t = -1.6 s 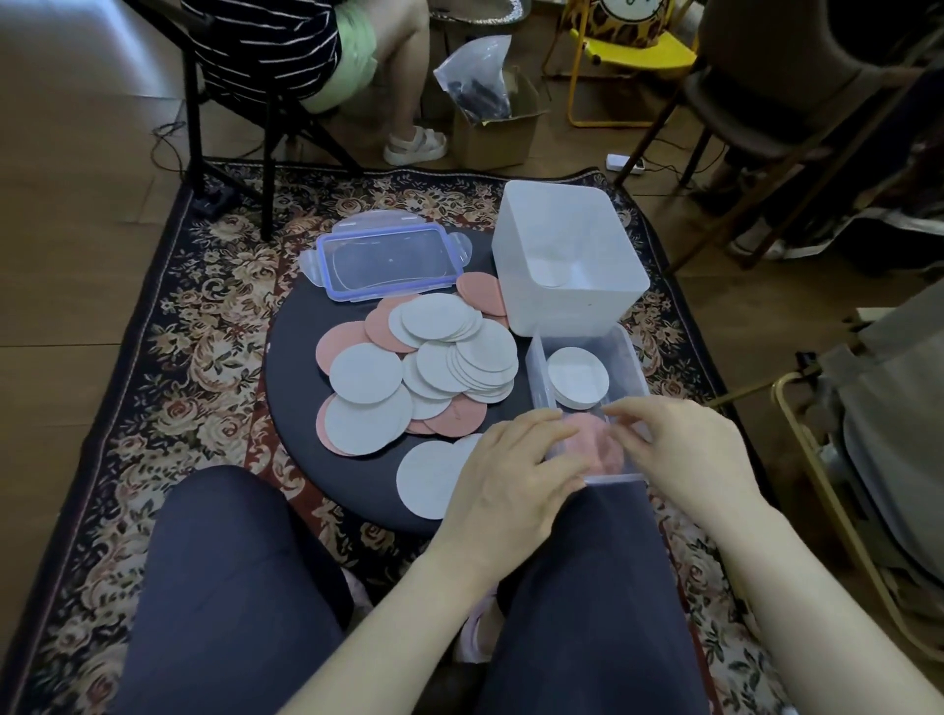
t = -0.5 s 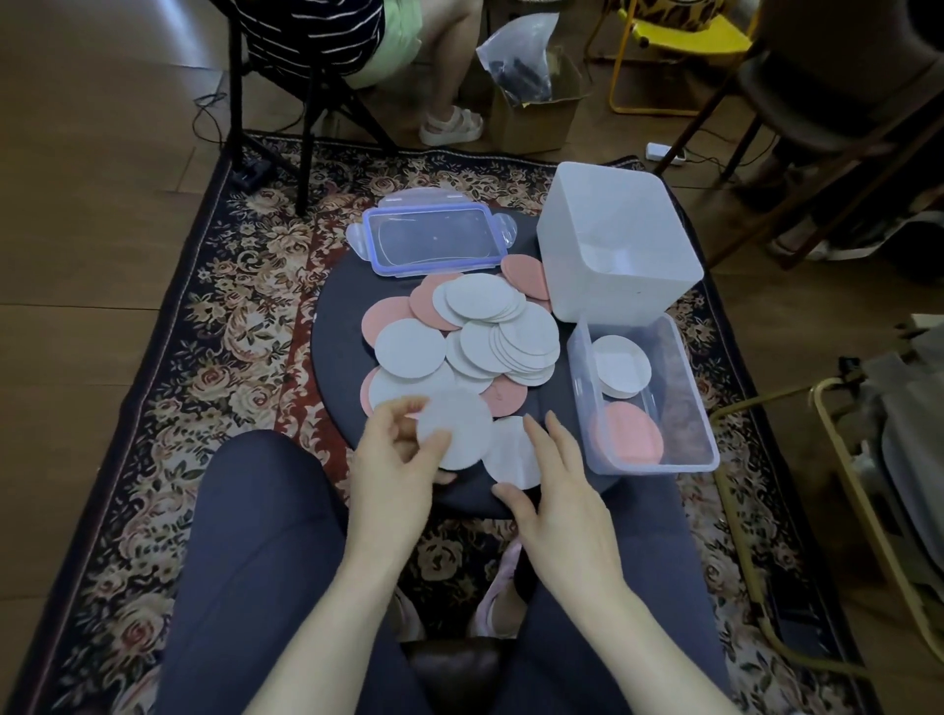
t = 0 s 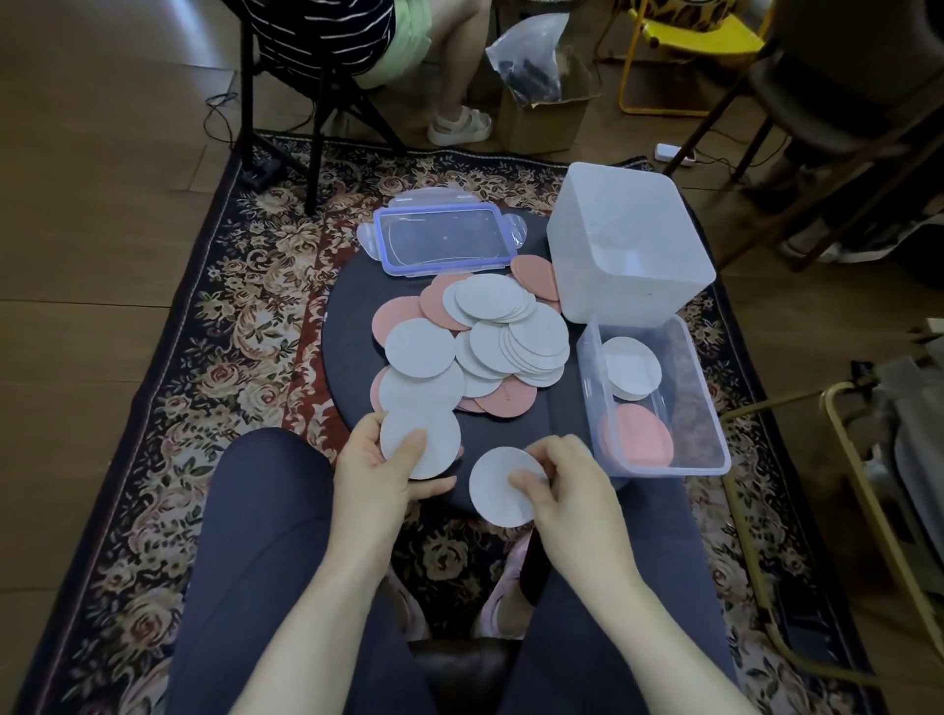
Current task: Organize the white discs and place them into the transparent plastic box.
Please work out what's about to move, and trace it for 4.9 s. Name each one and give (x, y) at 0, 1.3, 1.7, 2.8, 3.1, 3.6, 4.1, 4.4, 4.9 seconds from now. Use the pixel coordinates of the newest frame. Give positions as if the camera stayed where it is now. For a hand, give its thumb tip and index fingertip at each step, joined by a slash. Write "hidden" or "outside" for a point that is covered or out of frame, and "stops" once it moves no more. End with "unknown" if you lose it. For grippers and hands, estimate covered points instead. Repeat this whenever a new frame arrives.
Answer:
stack of white discs: (420, 438) (391, 424) (414, 416) (439, 430) (469, 444) (492, 451) (631, 356) (636, 360) (628, 362)
left hand: (418, 430)/(419, 416) (359, 409)/(378, 393) (382, 400)/(403, 389) (422, 419)/(430, 419) (445, 451)/(449, 428) (463, 458)/(475, 450) (612, 480)/(622, 455) (609, 480)/(621, 455) (590, 489)/(626, 449)
right hand: (516, 471)/(519, 464) (473, 322)/(467, 337) (509, 369)/(507, 386) (457, 433)/(450, 422) (484, 457)/(480, 440) (509, 459)/(509, 457) (642, 372)/(637, 382) (650, 367)/(631, 376) (668, 381)/(651, 376)

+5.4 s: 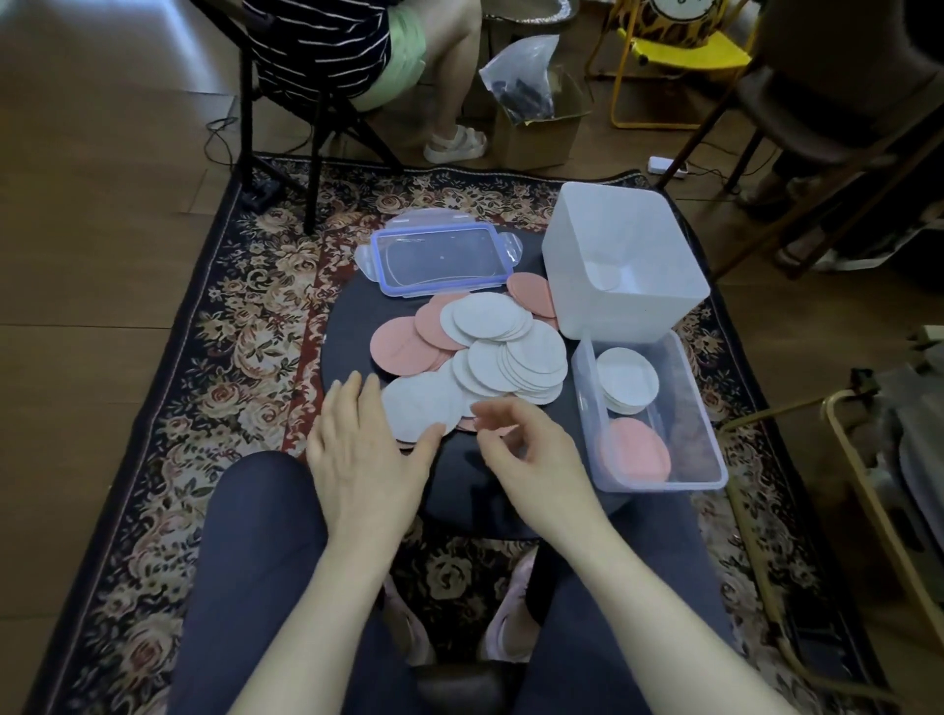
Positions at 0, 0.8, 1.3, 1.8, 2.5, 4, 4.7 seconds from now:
stack of white discs: (420, 407) (433, 407) (421, 407) (446, 429) (428, 421) (441, 416) (471, 435)
left hand: (432, 423)/(369, 381) (443, 439)/(401, 376) (388, 401)/(394, 397) (402, 427)/(413, 404) (410, 419)/(413, 411) (416, 411)/(420, 399) (463, 443)/(451, 413)
right hand: (481, 432)/(468, 409) (460, 425)/(453, 406) (490, 422)/(489, 424) (498, 440)/(493, 427) (485, 344)/(495, 320) (514, 394)/(513, 385) (508, 424)/(485, 426)

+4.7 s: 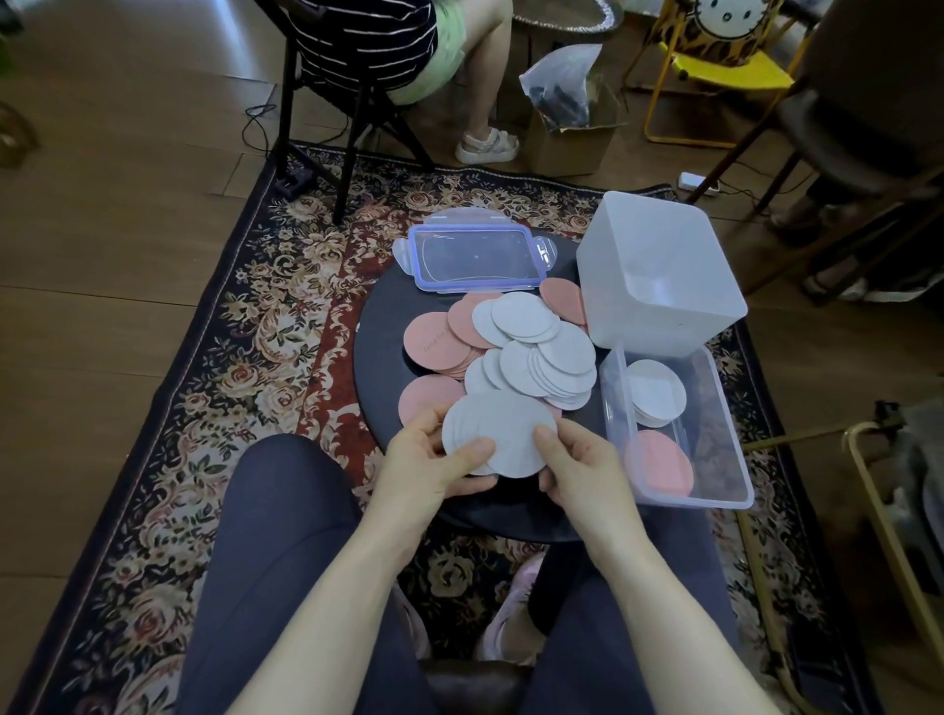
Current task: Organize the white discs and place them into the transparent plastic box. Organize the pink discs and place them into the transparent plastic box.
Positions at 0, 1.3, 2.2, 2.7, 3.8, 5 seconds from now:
stack of white discs: (499, 433) (516, 464) (664, 437) (663, 381) (647, 384) (647, 384)
stack of pink discs: (429, 401) (429, 401) (429, 401) (429, 401) (429, 401) (448, 420)
left hand: (490, 441)/(480, 411) (481, 471)/(488, 418) (597, 465)/(595, 406) (627, 497)/(647, 473) (557, 472)/(579, 438) (460, 449)/(431, 367)
right hand: (536, 427)/(513, 427) (538, 481)/(532, 443) (684, 457)/(697, 461) (670, 386)/(662, 400) (677, 426)/(675, 398) (521, 481)/(519, 439)

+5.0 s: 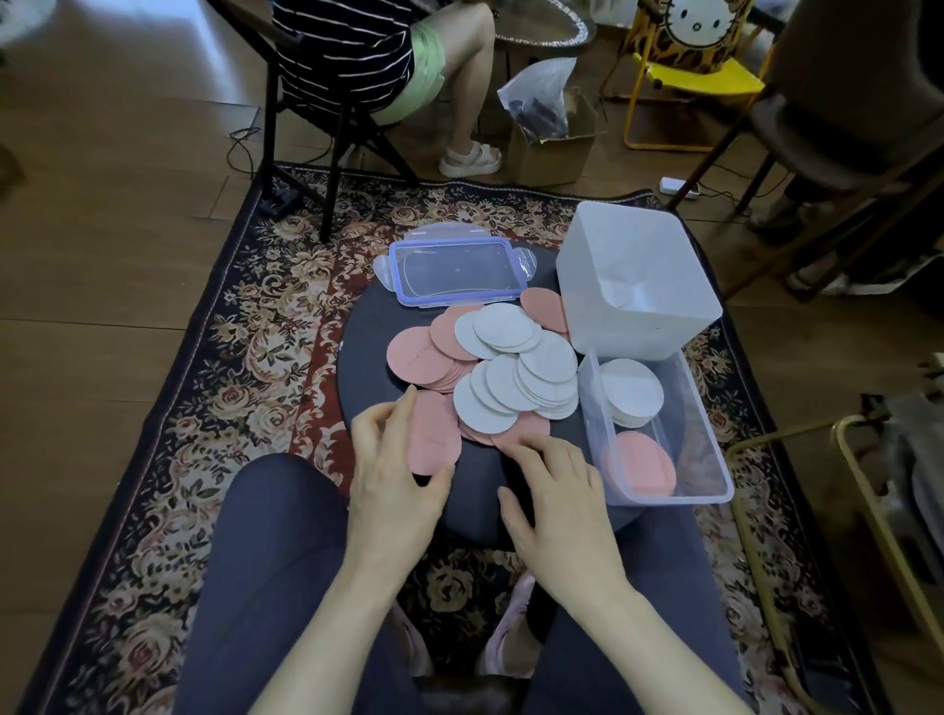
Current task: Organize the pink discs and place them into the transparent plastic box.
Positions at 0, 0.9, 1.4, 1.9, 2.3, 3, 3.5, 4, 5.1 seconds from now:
stack of pink discs: (432, 433) (418, 432) (436, 457) (390, 431) (390, 426) (391, 426) (433, 429) (495, 456) (574, 477)
left hand: (446, 462)/(413, 382) (417, 437)/(415, 422) (419, 446)/(441, 444) (384, 430)/(383, 414) (380, 433)/(378, 408) (383, 428)/(380, 411) (400, 416)/(414, 423) (470, 465)/(460, 469) (550, 487)/(559, 451)
right hand: (508, 492)/(504, 449) (506, 435)/(525, 408) (526, 477)/(519, 464) (462, 397)/(466, 394) (422, 373)/(418, 324) (454, 305)/(451, 326) (480, 420)/(475, 427) (517, 461)/(509, 452) (606, 482)/(609, 481)

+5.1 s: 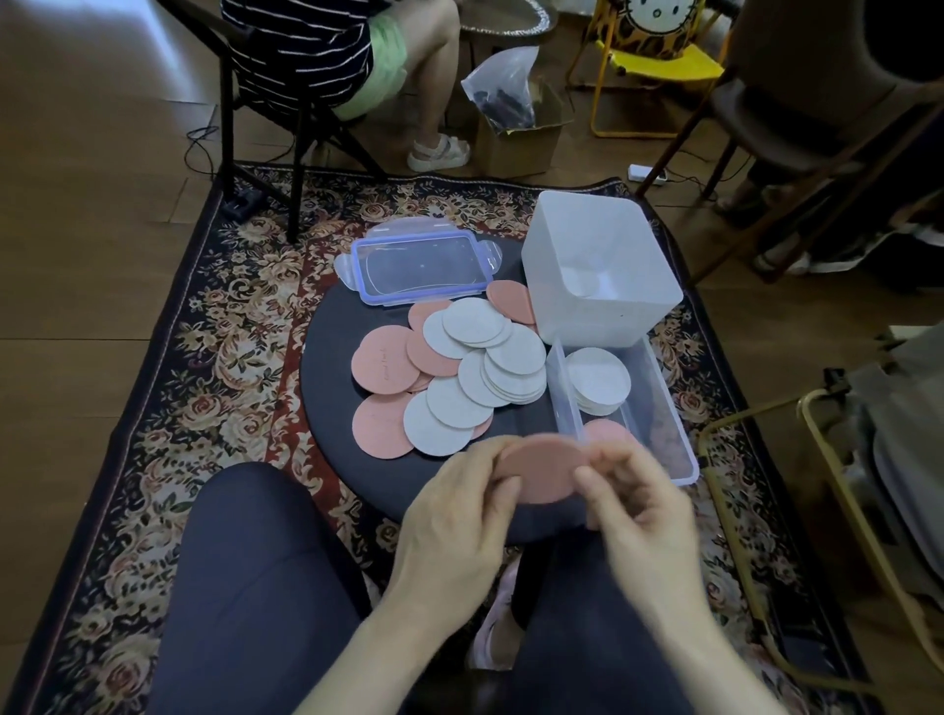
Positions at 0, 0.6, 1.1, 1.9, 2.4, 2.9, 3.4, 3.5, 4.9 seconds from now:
stack of pink discs: (541, 469) (612, 449) (610, 450) stops
stack of white discs: (435, 425) (435, 425) (435, 425) (437, 431) (396, 411) (397, 415) (416, 411) (408, 407) (400, 410)
left hand: (516, 481)/(524, 444) (568, 509)/(590, 454) (550, 501)/(572, 445) (442, 442)/(412, 419) (364, 405)/(360, 420) (385, 417)/(385, 415) (403, 416)/(405, 399) (394, 414)/(395, 400) (390, 421)/(384, 399)
right hand: (573, 472)/(574, 470) (633, 428)/(626, 424) (620, 422)/(613, 407) (457, 457)/(458, 421) (446, 461)/(471, 450) (484, 439)/(486, 439) (452, 407)/(466, 399) (466, 380)/(494, 354) (512, 408)/(507, 407)

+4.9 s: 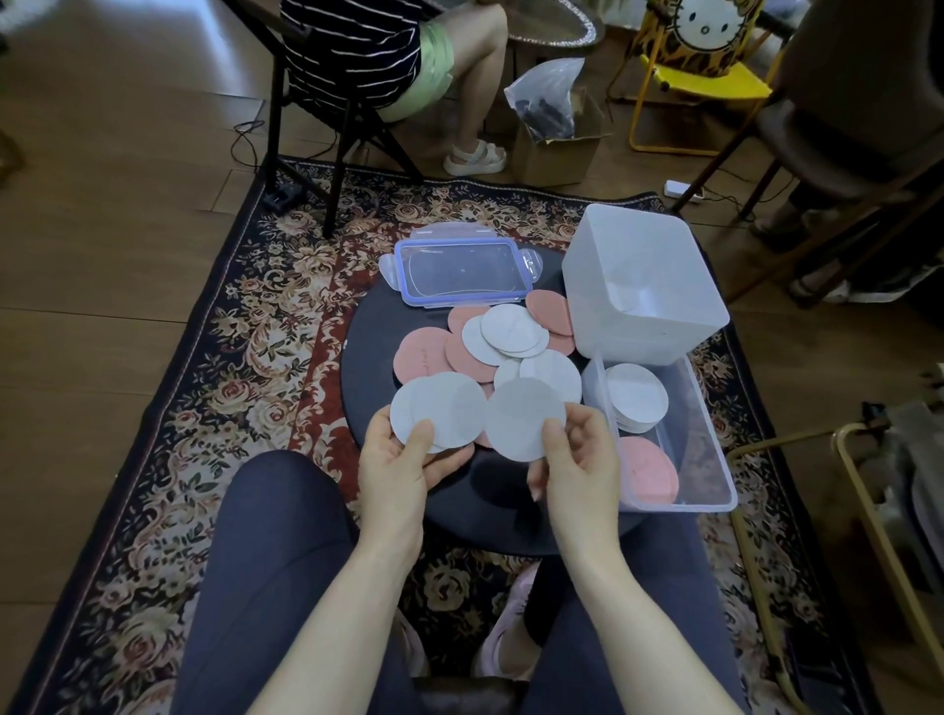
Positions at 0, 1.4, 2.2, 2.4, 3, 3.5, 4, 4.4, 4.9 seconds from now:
stack of white discs: (438, 411) (439, 418) (488, 445) (503, 457) (507, 487) (509, 484) (506, 494) (554, 482) (651, 382)
left hand: (427, 422)/(422, 399) (434, 431)/(421, 402) (489, 452)/(481, 425) (498, 467)/(496, 452) (496, 494)/(505, 478) (481, 492)/(484, 438) (469, 502)/(470, 448) (513, 488)/(523, 432) (617, 501)/(631, 477)
right hand: (551, 419)/(547, 417) (492, 426)/(529, 394) (514, 448)/(502, 445) (516, 464)/(511, 459) (526, 492)/(526, 478) (538, 502)/(539, 451) (540, 509)/(528, 460) (563, 499)/(564, 493) (664, 385)/(656, 394)

